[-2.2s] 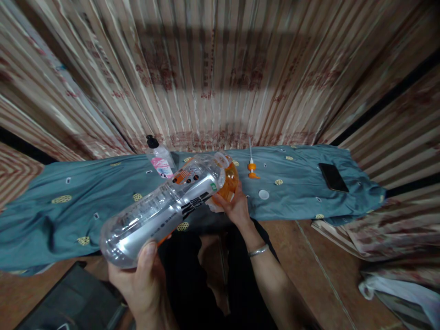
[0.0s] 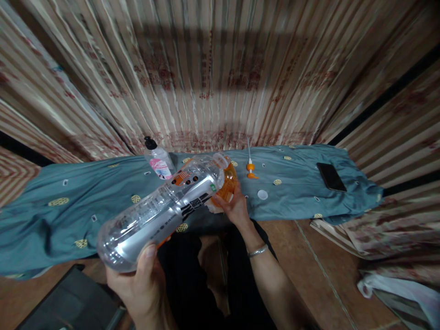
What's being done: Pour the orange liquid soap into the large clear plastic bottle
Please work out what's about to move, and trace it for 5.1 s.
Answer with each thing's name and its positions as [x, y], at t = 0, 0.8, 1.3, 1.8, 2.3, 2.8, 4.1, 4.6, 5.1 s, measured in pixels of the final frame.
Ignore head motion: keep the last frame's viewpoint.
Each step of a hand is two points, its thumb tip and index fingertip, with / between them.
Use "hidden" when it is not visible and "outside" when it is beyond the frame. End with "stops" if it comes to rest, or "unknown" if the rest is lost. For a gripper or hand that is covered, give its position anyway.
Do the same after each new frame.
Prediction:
large clear plastic bottle with silver label: [161, 211] [160, 210] [160, 210] [161, 210] [162, 210] [166, 210] [172, 209] stops
left hand: [154, 234]/[130, 228] [154, 234]/[132, 230] [154, 233]/[132, 234] [156, 233]/[130, 229] [155, 233]/[131, 227] [158, 232]/[130, 225] [163, 239]/[132, 225] [166, 239]/[134, 226] [167, 240]/[135, 227]

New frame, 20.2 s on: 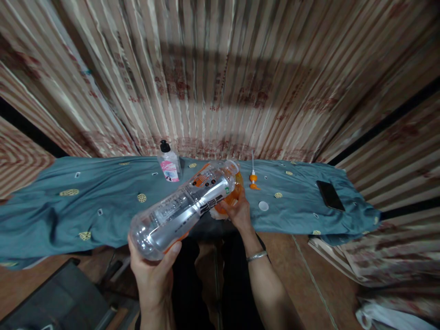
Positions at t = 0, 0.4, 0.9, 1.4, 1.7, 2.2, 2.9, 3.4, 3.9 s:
large clear plastic bottle with silver label: hidden [185, 209] [182, 212] [180, 214] stops

